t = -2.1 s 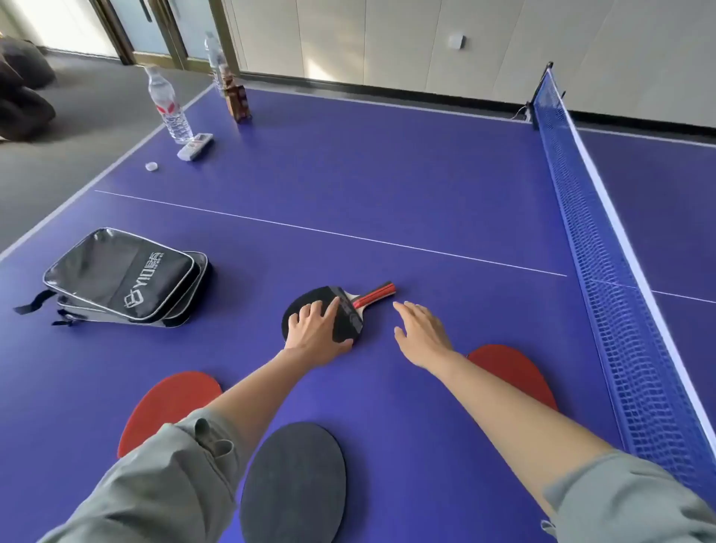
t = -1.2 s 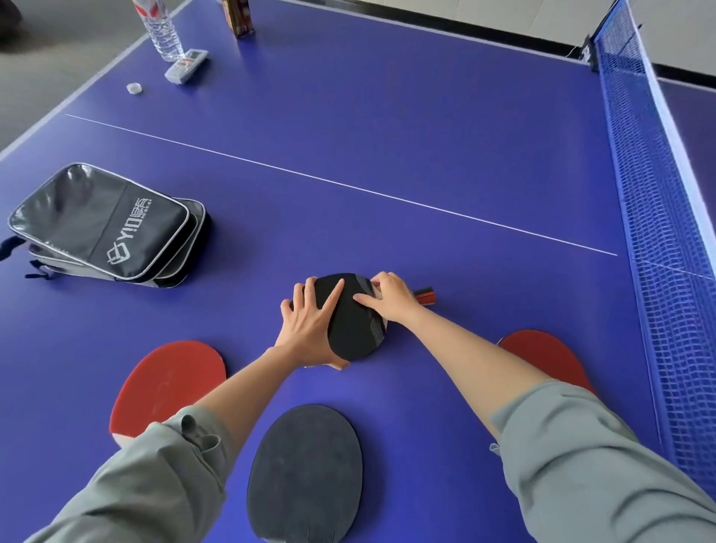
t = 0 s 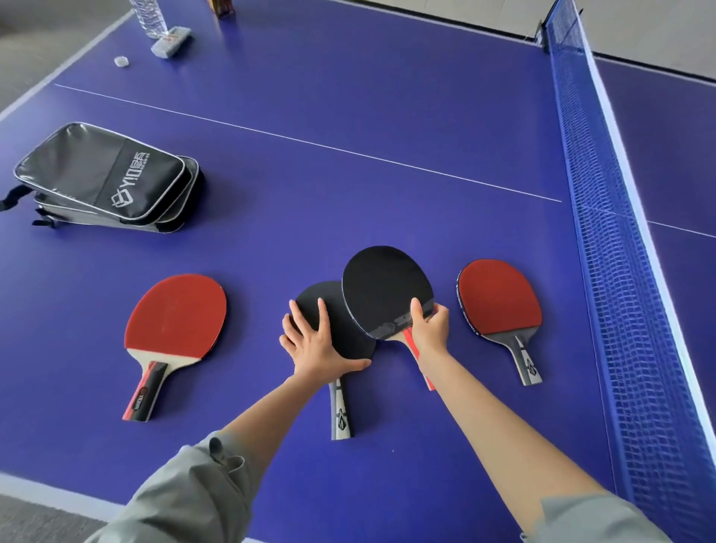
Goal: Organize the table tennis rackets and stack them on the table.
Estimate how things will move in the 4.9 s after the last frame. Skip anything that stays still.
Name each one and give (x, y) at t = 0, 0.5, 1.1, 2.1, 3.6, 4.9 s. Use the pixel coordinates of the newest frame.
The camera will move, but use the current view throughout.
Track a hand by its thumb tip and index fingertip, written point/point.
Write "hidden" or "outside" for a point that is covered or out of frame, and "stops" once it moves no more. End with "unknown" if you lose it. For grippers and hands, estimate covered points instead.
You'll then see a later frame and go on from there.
black racket with red-striped handle: (390, 300) (346, 316) (342, 326) (407, 386) (425, 396) (425, 396)
black racket with grey handle: (333, 334) (333, 357) (338, 361) (387, 420) hidden hidden
red racket with grey handle: (501, 307) (501, 307) (501, 307) (501, 307) (488, 304) (346, 314)
left hand: (372, 363)/(319, 299) (315, 309)/(317, 327) (311, 322)/(307, 320) (377, 378)/(368, 356) (467, 317)/(451, 300) (219, 320)/(218, 292)
right hand: (417, 300)/(424, 306) (370, 322)/(382, 328) (358, 328)/(387, 330) (441, 392)/(456, 382) (519, 325)/(537, 314) (364, 311)/(376, 309)

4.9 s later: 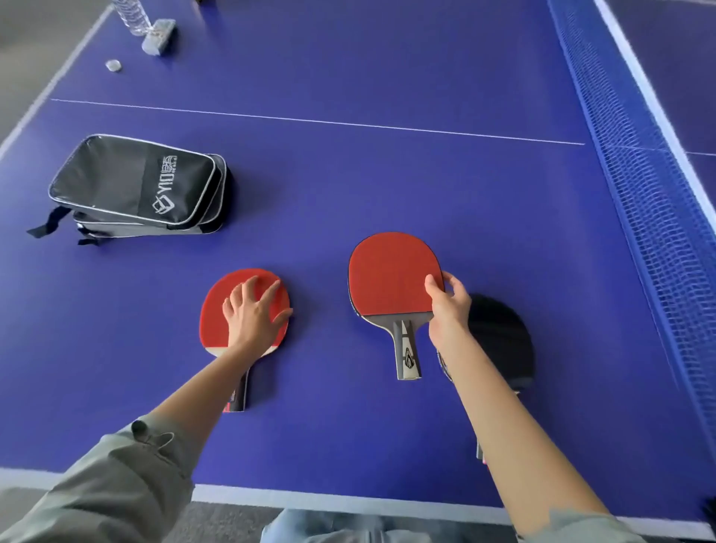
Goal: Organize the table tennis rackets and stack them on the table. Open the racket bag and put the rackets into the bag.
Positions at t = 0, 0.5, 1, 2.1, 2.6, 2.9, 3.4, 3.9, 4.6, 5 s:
red racket with grey handle: (395, 286) (386, 296) (426, 305) (365, 332) (377, 332) (369, 332) (380, 331) stops
red racket with red and black handle: (245, 320) (286, 329) (364, 342) (357, 375) stops
black racket bag with white logo and clear window: (133, 179) (133, 179) (133, 179) (133, 179) (133, 179) (133, 179) (133, 179) (168, 187) (178, 194) (202, 269)
left hand: (285, 308)/(277, 282) (315, 321)/(287, 283) (371, 316)/(357, 293) (327, 323)/(315, 311) (340, 320)/(340, 313) (333, 316)/(324, 304) (201, 286)/(189, 262) (70, 194)/(70, 170) (74, 199)/(57, 175) (88, 289)/(58, 254)
right hand: (428, 276)/(437, 273) (419, 290)/(430, 287) (465, 304)/(471, 300) (392, 328)/(405, 324) (408, 336)/(426, 317) (385, 320)/(386, 289) (245, 283)/(246, 250) (172, 203)/(189, 175) (175, 210)/(194, 185) (199, 296)/(221, 266)

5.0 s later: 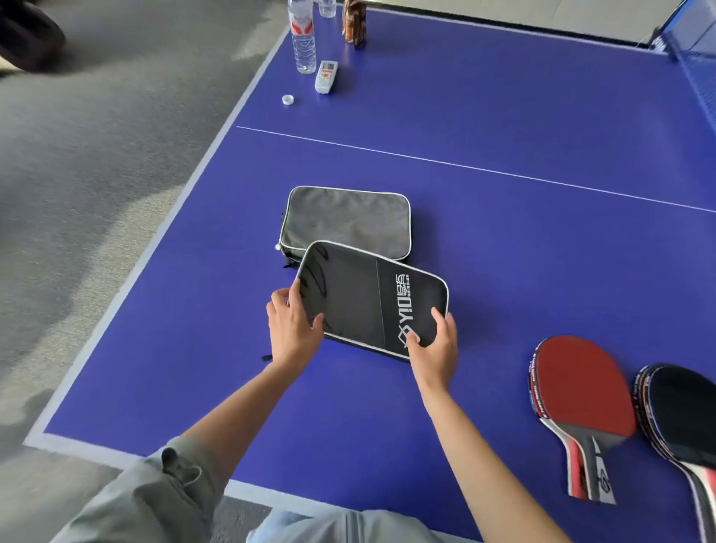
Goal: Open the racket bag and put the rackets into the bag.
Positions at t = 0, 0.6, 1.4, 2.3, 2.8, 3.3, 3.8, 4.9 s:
black racket bag with white logo and clear window: (371, 300) (385, 372) (384, 375) (379, 373) (380, 381) (358, 408) (361, 399) (349, 386)
left hand: (320, 316)/(298, 280) (291, 408)/(300, 383) (283, 383)/(287, 388) (289, 369)/(286, 360) (303, 368)/(304, 374) (286, 358)/(284, 358) (337, 311)/(335, 312) (391, 354)/(390, 335)
right hand: (414, 334)/(433, 308) (436, 401)/(449, 370) (309, 414)/(308, 375) (293, 360)/(299, 358) (299, 334)/(307, 340) (330, 319)/(338, 311) (347, 314)/(348, 312) (418, 356)/(416, 358)

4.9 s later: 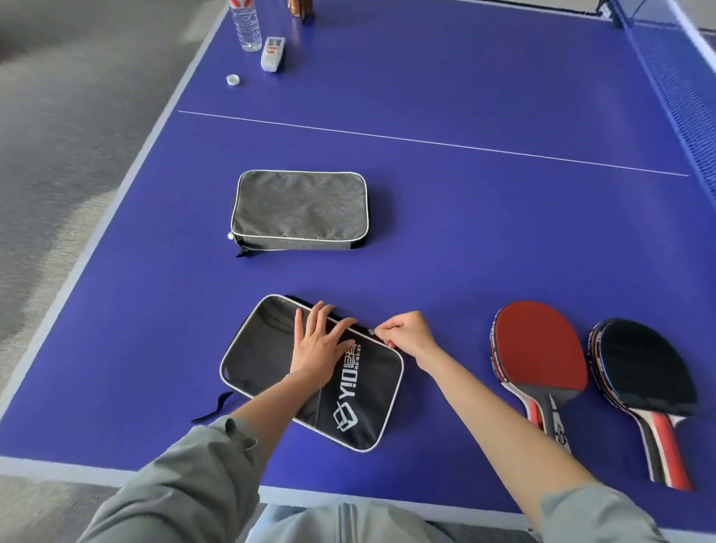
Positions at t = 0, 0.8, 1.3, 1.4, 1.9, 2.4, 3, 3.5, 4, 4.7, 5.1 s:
black racket bag with white logo and clear window: (312, 372) (306, 366) (304, 360) (304, 359) (304, 361) (308, 364) (347, 363) (352, 357) (339, 355) (283, 355) (296, 356)
left hand: (353, 335)/(351, 316) (365, 329)/(363, 332) (351, 313)/(346, 315) (351, 313)/(346, 315) (350, 325)/(351, 308) (325, 372)/(320, 342) (397, 372)/(379, 329) (407, 354)/(384, 330) (338, 340)/(349, 290) (261, 375)/(256, 335) (282, 372)/(277, 341)
right hand: (380, 335)/(378, 336) (404, 339)/(404, 349) (405, 392)/(402, 399) (403, 402)/(400, 408) (405, 390)/(403, 389) (377, 344)/(375, 331) (396, 390)/(402, 376) (416, 367)/(400, 348) (373, 374)/(375, 347) (361, 397)/(375, 364) (379, 385)/(391, 355)

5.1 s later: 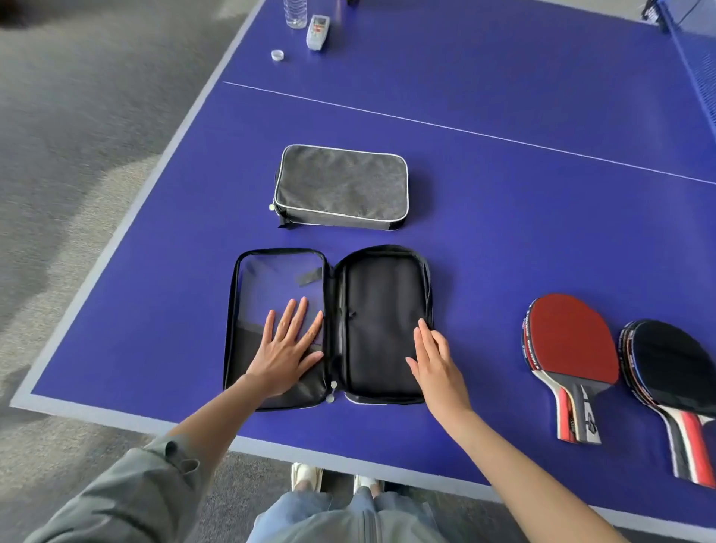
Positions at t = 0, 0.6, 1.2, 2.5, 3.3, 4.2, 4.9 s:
red racket with grey handle: (572, 348) (572, 348) (572, 348) (409, 299) (397, 309) stops
red racket with red and black handle: (554, 387) (554, 387) hidden (393, 343) (377, 346) (387, 352) (391, 366)
left hand: (320, 342)/(313, 312) (365, 336)/(369, 305) (465, 327)/(472, 309) (375, 293)/(367, 278) (365, 295)/(355, 280) (342, 296)/(338, 276) (253, 252)/(273, 267)
right hand: (410, 363)/(423, 335) (398, 355)/(410, 323) (531, 338)/(548, 320) (433, 300)/(454, 285) (414, 320)/(444, 309) (382, 314)/(399, 278) (375, 310)/(388, 284)

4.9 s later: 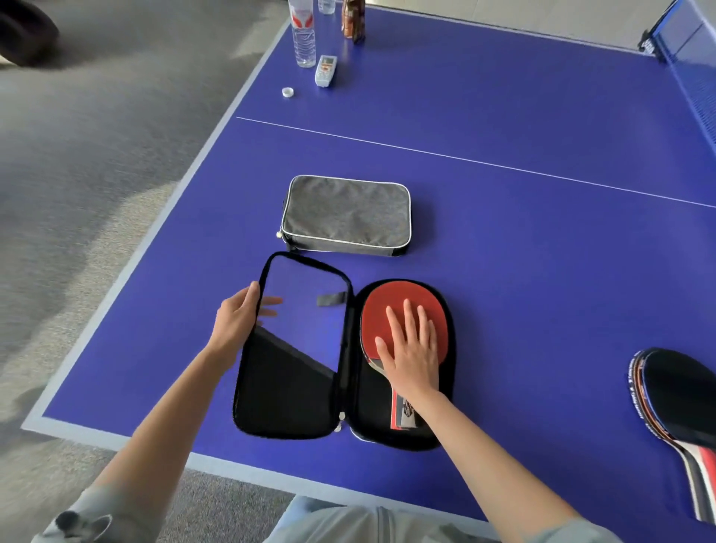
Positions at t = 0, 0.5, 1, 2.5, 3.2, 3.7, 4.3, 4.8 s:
red racket with grey handle: (404, 333) (417, 319) (417, 319) (481, 330) (479, 337) stops
black racket bag with white logo and clear window: (345, 356) (398, 359) (398, 363) (444, 351) (446, 349) stops
left hand: (259, 280)/(278, 294) (401, 290)/(415, 281) (436, 342)/(426, 313) (354, 349)/(366, 332) (371, 396)/(371, 404) (392, 423)/(393, 425) (394, 429)/(397, 433) (396, 378)/(391, 391)
right hand: (377, 337)/(391, 311) (412, 315)/(413, 296) (441, 339)/(455, 315) (410, 341)/(403, 313) (414, 339)/(403, 312) (413, 369)/(407, 362) (387, 415)/(388, 431) (399, 422)/(397, 434)

